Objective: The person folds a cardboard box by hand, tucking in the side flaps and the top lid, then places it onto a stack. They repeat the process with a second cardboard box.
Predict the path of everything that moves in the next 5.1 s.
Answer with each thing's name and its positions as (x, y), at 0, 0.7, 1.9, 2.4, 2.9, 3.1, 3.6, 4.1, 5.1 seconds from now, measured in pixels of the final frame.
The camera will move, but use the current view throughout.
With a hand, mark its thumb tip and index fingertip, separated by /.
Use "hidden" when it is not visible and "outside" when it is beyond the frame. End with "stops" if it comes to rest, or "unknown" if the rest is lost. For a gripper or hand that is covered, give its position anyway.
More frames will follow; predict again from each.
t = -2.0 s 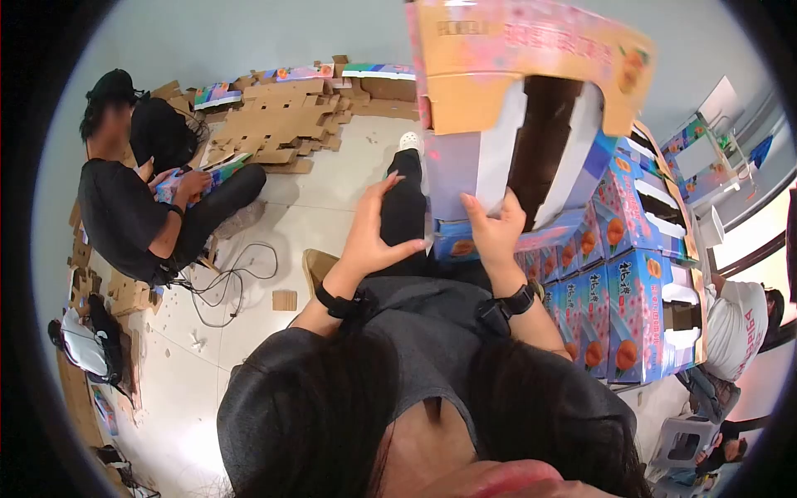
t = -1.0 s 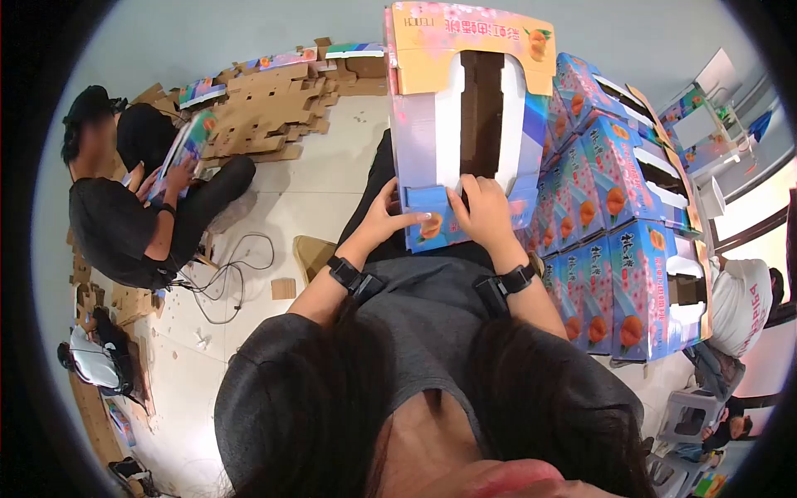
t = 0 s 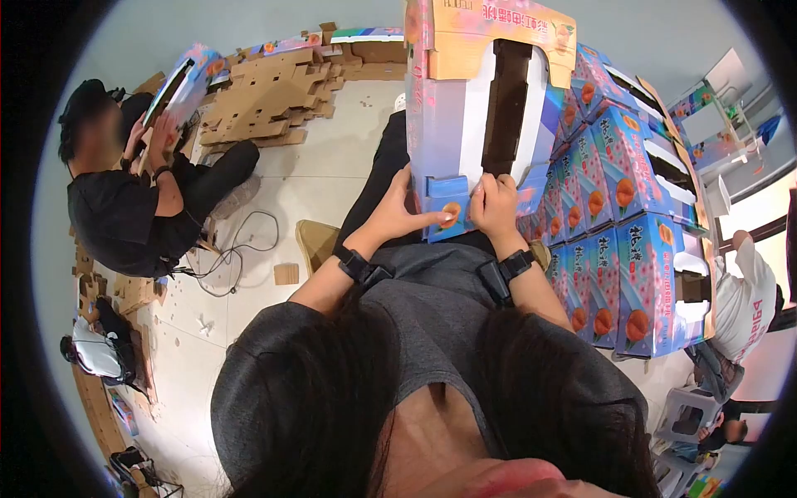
blue and orange peach-print cardboard box: (488, 118) (479, 117) (522, 132) (523, 133) (453, 110) (444, 110) (475, 112) (504, 108) (518, 127)
left hand: (442, 213)/(423, 163) (447, 210)/(417, 159) (451, 214)/(427, 158) (445, 202)/(425, 156) (422, 172)/(415, 164) (417, 169)/(413, 163) (422, 180)/(404, 153) (440, 206)/(411, 154) (428, 210)/(412, 146)
right hand: (475, 188)/(478, 183) (535, 165)/(534, 166) (538, 198)/(532, 187) (537, 195)/(537, 182) (464, 233)/(459, 167) (485, 192)/(461, 153) (482, 214)/(472, 181) (468, 212)/(478, 179) (517, 215)/(520, 193)

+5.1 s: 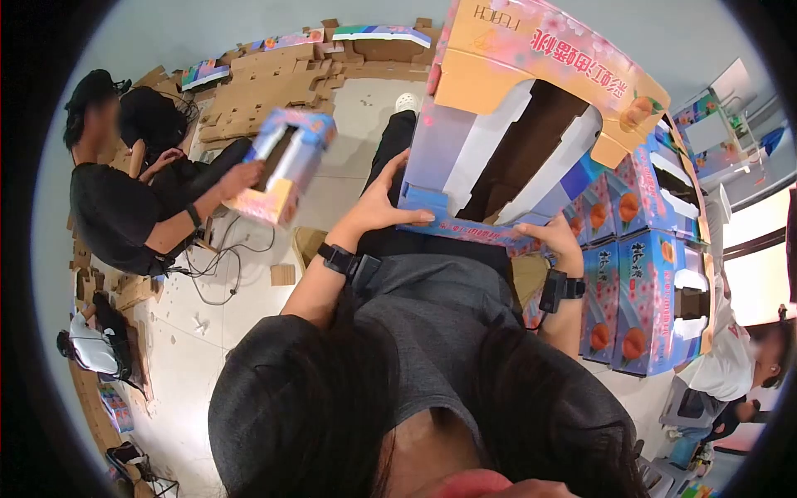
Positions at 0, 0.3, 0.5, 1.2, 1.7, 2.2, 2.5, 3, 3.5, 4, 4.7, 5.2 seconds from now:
blue and orange peach-print cardboard box: (523, 137) (513, 134) (521, 138) (510, 146) (516, 145) (501, 132) (505, 126) (507, 126) (507, 119) (497, 120) (509, 140) (504, 140)
left hand: (426, 222)/(412, 154) (421, 226)/(408, 162) (422, 225)/(411, 162) (384, 221)/(383, 98) (416, 193)/(414, 109) (403, 119)/(384, 59) (403, 132)/(399, 76) (378, 184)/(373, 89) (403, 215)/(400, 156) (400, 211)/(397, 156) (402, 228)/(398, 165) (398, 237)/(399, 161)
right hand: (518, 228)/(522, 204) (569, 194)/(588, 158) (608, 192)/(633, 144) (600, 232)/(596, 191) (618, 239)/(612, 185) (602, 171)/(599, 132) (605, 178)/(596, 136) (594, 181)/(599, 140) (599, 168)/(596, 132) (505, 227)/(511, 184) (611, 188)/(613, 157) (619, 212)/(615, 180)

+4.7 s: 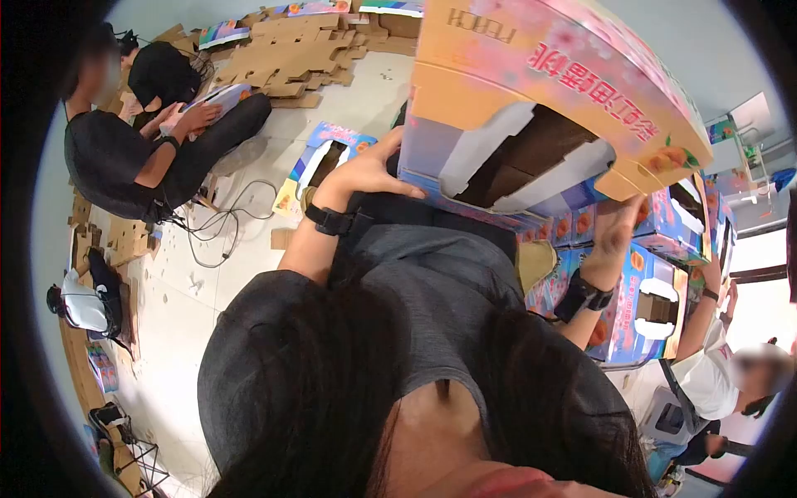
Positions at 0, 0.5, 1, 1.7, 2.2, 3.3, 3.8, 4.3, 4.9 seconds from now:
blue and orange peach-print cardboard box: (538, 124) (533, 123) (536, 136) (541, 142) (540, 145) (498, 88) (507, 93) (697, 171) (692, 371)
left hand: (421, 196)/(423, 134) (416, 205)/(424, 130) (433, 182)/(418, 77) (432, 172)/(416, 72) (429, 173)/(415, 72) (428, 90)/(412, 72) (382, 101)/(392, 102) (365, 107)/(384, 111) (343, 110)/(361, 112)
right hand: (631, 185)/(633, 157) (637, 208)/(633, 179) (630, 223)/(635, 188) (631, 220)/(637, 186) (626, 220)/(632, 185) (461, 183)/(463, 138) (459, 173)/(475, 129) (613, 219)/(701, 205) (669, 355)/(709, 359)

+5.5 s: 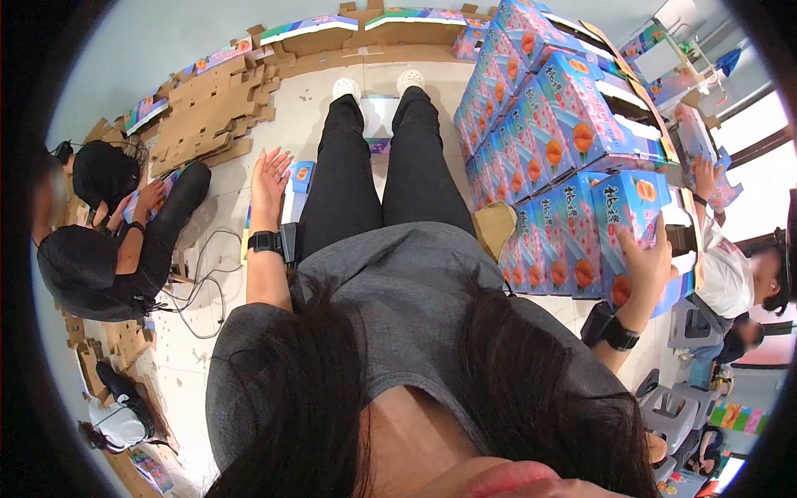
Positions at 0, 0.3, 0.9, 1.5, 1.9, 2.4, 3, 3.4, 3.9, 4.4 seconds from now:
blue and orange peach-print cardboard box: (645, 243) (638, 225) (636, 223) (635, 228) (634, 237) (633, 237) (623, 229) stops
blue and pink peach-print cardboard box: (149, 199) (149, 199) (149, 199) (149, 199) (149, 199) (149, 199) (149, 199) (149, 199) (261, 165) (263, 122)
left hand: (261, 152)/(280, 148) (263, 153)/(281, 149) (262, 157)/(282, 153) (268, 147)/(287, 145) (270, 148)/(288, 145) (283, 145)/(301, 144) (277, 146)/(291, 144) (248, 166)/(250, 168) (287, 231)/(264, 200) (282, 191)/(260, 163)
right hand: (619, 233)/(662, 215) (614, 211)/(657, 187) (606, 204)/(646, 188) (618, 190)/(642, 147) (615, 182)/(641, 150) (615, 184)/(642, 147) (587, 164)/(598, 120) (423, 233)/(445, 226) (414, 214)/(430, 215) (406, 222)/(430, 221)

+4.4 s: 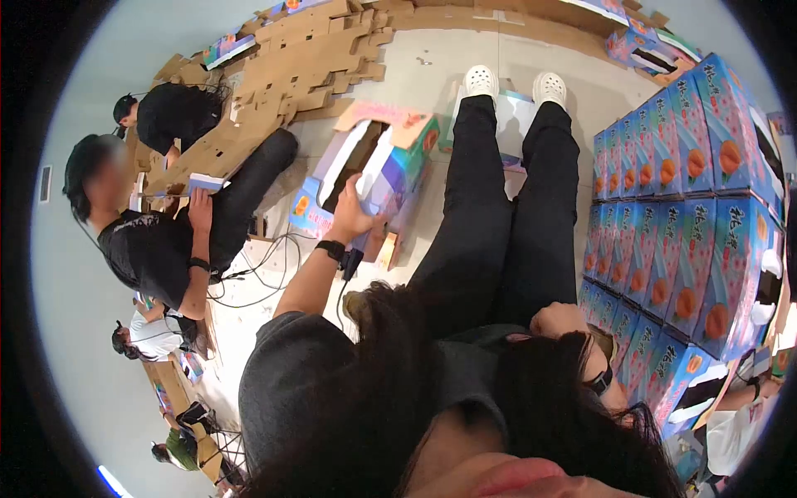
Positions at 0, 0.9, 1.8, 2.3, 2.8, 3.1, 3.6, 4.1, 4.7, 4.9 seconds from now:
blue and pink peach-print cardboard box: (361, 172) (553, 363) (550, 279) (554, 261) (556, 277) (549, 333) (551, 332) (551, 327) (526, 374) (516, 386)
left hand: (382, 215)/(358, 174) (467, 378)/(534, 389) (511, 341)/(530, 312) (510, 298)/(509, 279) (493, 354)/(531, 295) (440, 369)/(502, 312) (439, 401)/(512, 320) (442, 385)/(504, 306) (421, 401)/(492, 325) (420, 399)/(483, 321)
right hand: (514, 338)/(538, 336) (581, 424)/(587, 438) (562, 310)/(580, 311) (577, 289)/(580, 292) (572, 336)/(576, 335) (556, 361)/(561, 360) (553, 353)/(559, 349) (552, 352)/(561, 344) (601, 469)/(664, 492) (600, 448)/(677, 414)

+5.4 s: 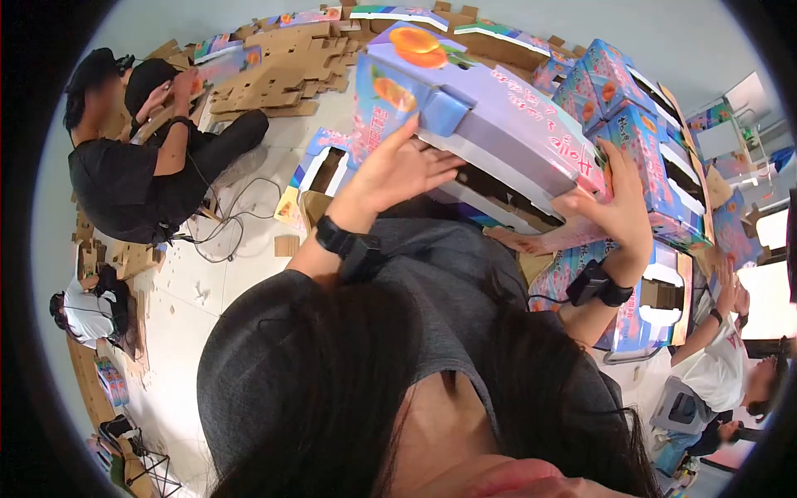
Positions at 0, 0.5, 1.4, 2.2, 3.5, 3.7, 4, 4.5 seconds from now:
blue and pink peach-print cardboard box: (479, 143) (480, 143) (445, 127) (431, 120) (502, 94) (501, 106) (503, 106) (497, 104)
left hand: (412, 119)/(456, 128) (317, 194)/(305, 87) (361, 117)/(350, 110) (354, 113)/(344, 111) (414, 191)/(423, 171) (405, 191)/(420, 175) (359, 159)/(367, 138) (399, 169)/(389, 135)
right hand: (571, 199)/(601, 143) (576, 231)/(612, 162) (550, 195)/(564, 152) (438, 192)/(422, 145) (468, 224)/(441, 160) (473, 233)/(447, 179) (471, 234)/(447, 178) (451, 221)/(454, 174)

